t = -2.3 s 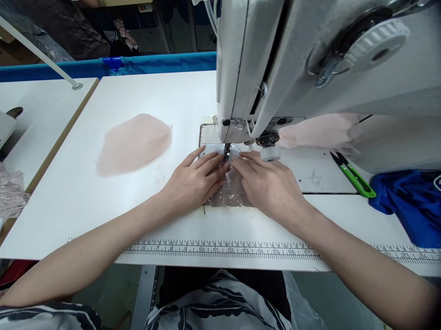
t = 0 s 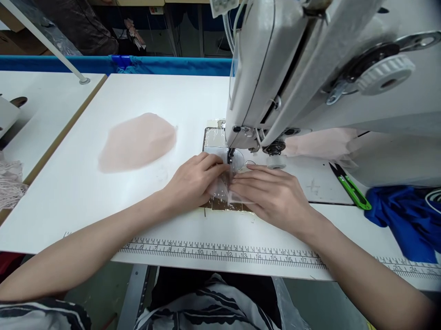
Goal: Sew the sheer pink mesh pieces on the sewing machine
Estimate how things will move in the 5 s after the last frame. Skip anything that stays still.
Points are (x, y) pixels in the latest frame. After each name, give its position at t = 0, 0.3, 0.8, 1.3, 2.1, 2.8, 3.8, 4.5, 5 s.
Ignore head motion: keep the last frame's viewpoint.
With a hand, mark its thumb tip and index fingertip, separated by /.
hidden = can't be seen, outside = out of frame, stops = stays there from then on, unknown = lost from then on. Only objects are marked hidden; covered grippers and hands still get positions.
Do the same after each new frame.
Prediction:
sheer pink mesh piece: (228, 178) (236, 162) (240, 161) (241, 161) (240, 163) (238, 165) (237, 162) (237, 161) (238, 168)
left hand: (215, 178)/(230, 167) (224, 171)/(227, 167) (226, 165)/(222, 170) stops
right hand: (240, 187)/(232, 189) (245, 166)/(256, 186) (246, 164)/(247, 177) (244, 166)/(243, 173) (243, 168)/(241, 174) (244, 167)/(242, 173) (241, 167)/(239, 172) (242, 167)/(241, 175) (241, 168)/(235, 164)

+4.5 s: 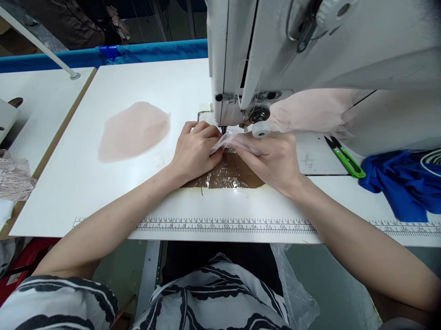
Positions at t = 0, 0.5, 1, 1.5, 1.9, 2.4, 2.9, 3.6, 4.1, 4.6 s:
sheer pink mesh piece: (229, 139) (231, 146) (225, 160) (224, 157) (224, 158) (224, 154) (223, 152) (223, 147) (222, 143) (222, 138)
left hand: (220, 145)/(219, 149) (221, 147)/(221, 152) (219, 159)/(226, 154) (217, 167)/(225, 153) (216, 165)/(226, 153) (216, 160)/(226, 149) (215, 166)/(225, 157) (216, 166)/(227, 157) (218, 165)/(224, 155) (218, 161)/(223, 150)
right hand: (232, 141)/(234, 152) (232, 144)/(227, 141) (235, 164)/(229, 171) (235, 166)/(226, 168) (236, 164)/(227, 166) (237, 160)/(227, 161) (237, 162)/(226, 163) (237, 160)/(224, 159) (239, 159)/(227, 155) (242, 155)/(227, 151)

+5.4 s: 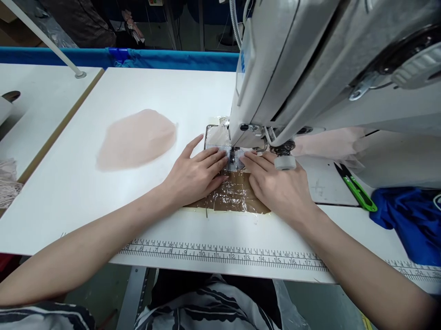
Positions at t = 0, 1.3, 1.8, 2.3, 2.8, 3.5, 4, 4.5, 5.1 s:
sheer pink mesh piece: (233, 155) (221, 190) (229, 182) (227, 186) (224, 189) (225, 189) (225, 190) (224, 191) (221, 196)
left hand: (226, 174)/(232, 160) (220, 161)/(218, 172) (226, 185)/(225, 178) (230, 191)/(216, 184) (221, 183)/(232, 179) (225, 182)/(228, 183) (224, 181)/(229, 182) (226, 183)/(226, 185) (228, 199)/(219, 206)
right hand: (254, 169)/(243, 158) (232, 196)/(230, 200) (235, 186)/(237, 176) (230, 188)/(238, 186) (235, 185)/(235, 187) (239, 185)/(233, 185) (237, 186)/(235, 182) (236, 188)/(231, 188) (238, 198)/(235, 202)

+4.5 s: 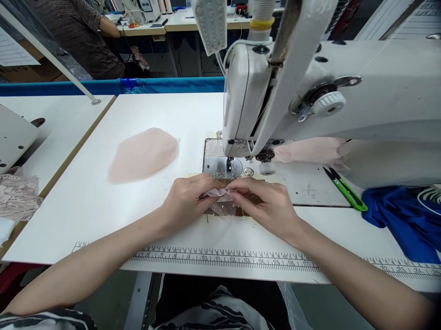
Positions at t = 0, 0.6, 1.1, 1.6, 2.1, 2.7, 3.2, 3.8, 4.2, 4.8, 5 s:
sheer pink mesh piece: (222, 196) (220, 201) (229, 194) (230, 192) (232, 193) (233, 192) (233, 191) (226, 186) (226, 184) (230, 190) (230, 190)
left hand: (223, 189)/(223, 191) (226, 204)/(219, 211) (221, 196)/(233, 192) (226, 194)/(234, 182) (228, 192)/(235, 181) (229, 191)/(235, 180) (228, 189)/(234, 177) (211, 189)/(218, 200) (227, 189)/(229, 186) (226, 204)/(234, 195) (224, 207)/(234, 196)
right hand: (232, 193)/(227, 193) (234, 202)/(232, 206) (233, 180)/(233, 185) (243, 182)/(232, 176) (243, 182)/(234, 174) (243, 181)/(233, 172) (246, 180)/(238, 172) (237, 200)/(233, 196) (242, 181)/(237, 183) (243, 194)/(239, 201) (243, 195)/(238, 201)

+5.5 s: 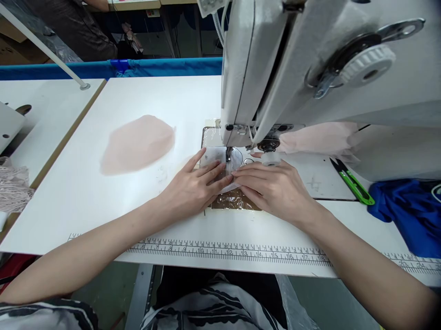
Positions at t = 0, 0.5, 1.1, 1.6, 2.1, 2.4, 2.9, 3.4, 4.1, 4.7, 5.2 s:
sheer pink mesh piece: (228, 172) (228, 162) (228, 163) (227, 161) (227, 160) (228, 159) (224, 183) (224, 182) (230, 175) stops
left hand: (220, 188)/(234, 177) (220, 175)/(232, 166) (219, 177)/(230, 171) (219, 173)/(229, 168) (219, 171)/(228, 166) (219, 170)/(229, 165) (219, 176)/(217, 172) (213, 171)/(226, 167) (222, 187)/(231, 172) (231, 192)/(231, 173) (230, 190)/(232, 172)
right hand: (243, 179)/(235, 185) (239, 173)/(233, 175) (238, 173)/(233, 176) (237, 170)/(232, 172) (236, 168)/(233, 171) (237, 168)/(232, 169) (248, 171)/(230, 174) (229, 182)/(233, 182) (236, 169)/(233, 153) (239, 168)/(231, 157) (239, 170)/(232, 160)

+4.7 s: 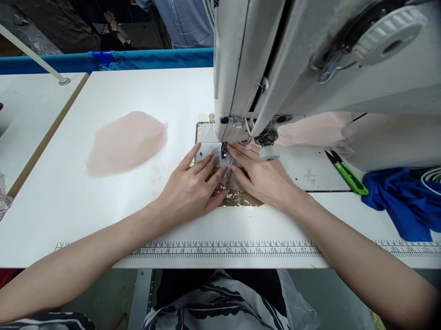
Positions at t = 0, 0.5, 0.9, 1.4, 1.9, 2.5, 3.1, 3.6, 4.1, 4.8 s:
sheer pink mesh piece: (228, 171) (228, 170) (221, 165) (222, 161) (222, 162) (224, 163) (224, 163) (224, 161) stops
left hand: (228, 189)/(227, 169) (227, 188)/(229, 169) (218, 179)/(223, 164) (212, 170)/(217, 171) (213, 172)/(222, 172) (211, 175)/(222, 162) (212, 175)/(223, 163) (212, 175)/(224, 163) (213, 174)/(223, 160) (215, 177)/(223, 167)
right hand: (235, 164)/(227, 153) (235, 166)/(228, 156) (232, 180)/(224, 172) (234, 170)/(225, 169) (231, 174)/(225, 173) (229, 178)/(223, 183) (230, 178)/(224, 183) (232, 177)/(225, 182) (234, 175)/(227, 178) (230, 177)/(227, 173)

